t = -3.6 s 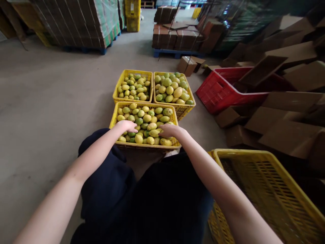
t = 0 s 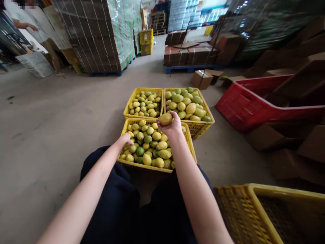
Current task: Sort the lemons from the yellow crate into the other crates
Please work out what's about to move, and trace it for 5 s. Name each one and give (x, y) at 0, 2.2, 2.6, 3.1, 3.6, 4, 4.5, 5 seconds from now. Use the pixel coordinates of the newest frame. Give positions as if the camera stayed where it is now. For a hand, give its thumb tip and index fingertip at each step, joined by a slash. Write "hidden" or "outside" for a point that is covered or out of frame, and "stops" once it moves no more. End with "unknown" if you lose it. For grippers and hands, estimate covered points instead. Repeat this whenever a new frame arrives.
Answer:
round yellow lemon: (166, 119) hidden (161, 118) (156, 116) (160, 117) (161, 117) (160, 118) (159, 114)
left hand: (140, 141)/(135, 137) (139, 106)/(141, 105) (140, 111)/(143, 107) (139, 111)/(142, 107) (139, 108)/(140, 105) (139, 107)/(142, 101) (139, 108)/(143, 100) (135, 109)/(140, 103)

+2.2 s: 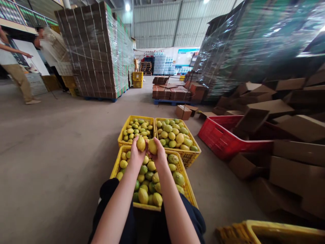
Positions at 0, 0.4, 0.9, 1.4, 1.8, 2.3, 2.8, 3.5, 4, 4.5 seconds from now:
small yellow lemon: (141, 144) (140, 148) (141, 145) (141, 145) (142, 143) (140, 144) (141, 143) (120, 145) (126, 143) (132, 145)
left hand: (137, 136)/(139, 136) (138, 140)/(141, 138) (137, 141)/(140, 137) (137, 138)/(139, 136) (138, 137)/(141, 132) (138, 139)/(141, 131) (134, 139)/(138, 134) (118, 139)/(120, 134) (124, 138)/(126, 133) (130, 139)/(131, 134)

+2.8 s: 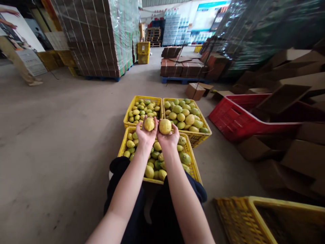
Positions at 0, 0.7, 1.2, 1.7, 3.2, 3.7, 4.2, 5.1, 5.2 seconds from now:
small yellow lemon: (149, 124) (127, 126) (133, 125) (140, 126) (155, 126) (158, 123) (159, 124) (154, 128) (153, 128)
large yellow-green lemon: hidden (161, 157) (161, 157) hidden (170, 125) (173, 126) (171, 127) (168, 127) (168, 127)
left hand: (142, 120)/(146, 114) (125, 121)/(126, 115) (130, 120)/(132, 114) (137, 120)/(139, 115) (146, 118)/(153, 112) (147, 117)/(155, 109) (147, 117)/(157, 109) (149, 117)/(152, 118) (148, 117)/(151, 119)
right hand: (171, 123)/(166, 119) (168, 138)/(167, 136) (156, 158)/(164, 155) unknown

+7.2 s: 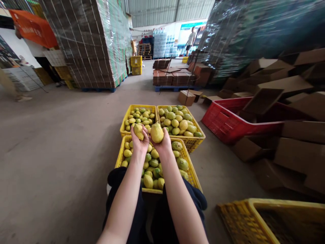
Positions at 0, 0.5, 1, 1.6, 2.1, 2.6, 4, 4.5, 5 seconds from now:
small yellow lemon: (139, 131) (141, 132) (142, 131) (144, 131) (143, 132) (153, 149) hidden hidden hidden
large yellow-green lemon: (157, 133) (159, 134) (159, 132) (161, 133) (161, 134) (171, 135) (183, 167) (184, 126) (173, 116)
left hand: (134, 127)/(141, 122) (136, 124)/(139, 125) (136, 125)/(142, 123) (137, 125)/(144, 122) (139, 124)/(144, 121) (156, 145)/(156, 143) (144, 169)/(142, 166) (147, 163)/(145, 159) (142, 160)/(141, 158)
right hand: (163, 128)/(156, 127) (167, 129)/(161, 130) (165, 126)/(161, 128) (167, 127)/(160, 127) (165, 125)/(158, 124) (174, 131)/(170, 128) (181, 159)/(179, 161) (181, 124)/(183, 124) (174, 112)/(173, 113)

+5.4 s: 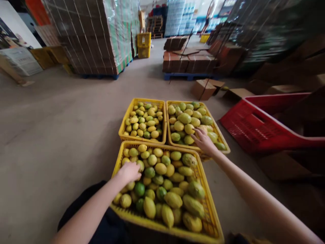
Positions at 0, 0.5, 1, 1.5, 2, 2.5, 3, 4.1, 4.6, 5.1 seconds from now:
oval bright yellow lemon: (168, 216) (168, 216) (168, 216) (165, 213) (174, 199) (132, 169) (136, 156) (139, 157) (138, 160) (133, 153)
large bumpy green lemon: (189, 161) (189, 161) (189, 161) (189, 161) (189, 161) (189, 161) (187, 160) (184, 160) (181, 152) (177, 141)
left hand: (140, 174)/(138, 170) (137, 187)/(135, 181) (128, 173)/(127, 166) (161, 216)/(171, 224) (177, 208)/(178, 186) (130, 154)/(132, 153) (129, 148)/(136, 145) (134, 146)/(138, 145) (134, 149)/(136, 148) (128, 146)/(131, 141)
right hand: (191, 134)/(190, 129) (180, 188)/(178, 185) (178, 202)/(177, 189) (183, 198)/(182, 179) (192, 194)/(192, 175) (196, 192)/(197, 177) (185, 166)/(192, 158) (187, 155)/(187, 158) unknown

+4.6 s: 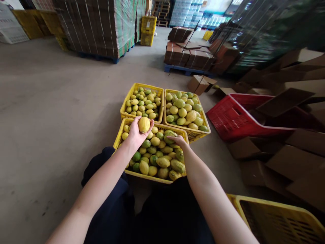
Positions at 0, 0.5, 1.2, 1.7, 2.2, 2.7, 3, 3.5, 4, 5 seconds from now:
oval bright yellow lemon: (144, 125) (140, 120) (153, 126) (151, 122) (152, 123) (153, 125) (155, 126) (157, 127) (155, 129) (155, 126)
large bumpy green lemon: (176, 127) (175, 114) (170, 125) (166, 127) (180, 129) (175, 128) (172, 129) (175, 130) (176, 133) (172, 129)
left hand: (141, 116)/(143, 115) (136, 114)/(139, 110) (148, 115)/(155, 110) (144, 116)/(149, 109) unknown

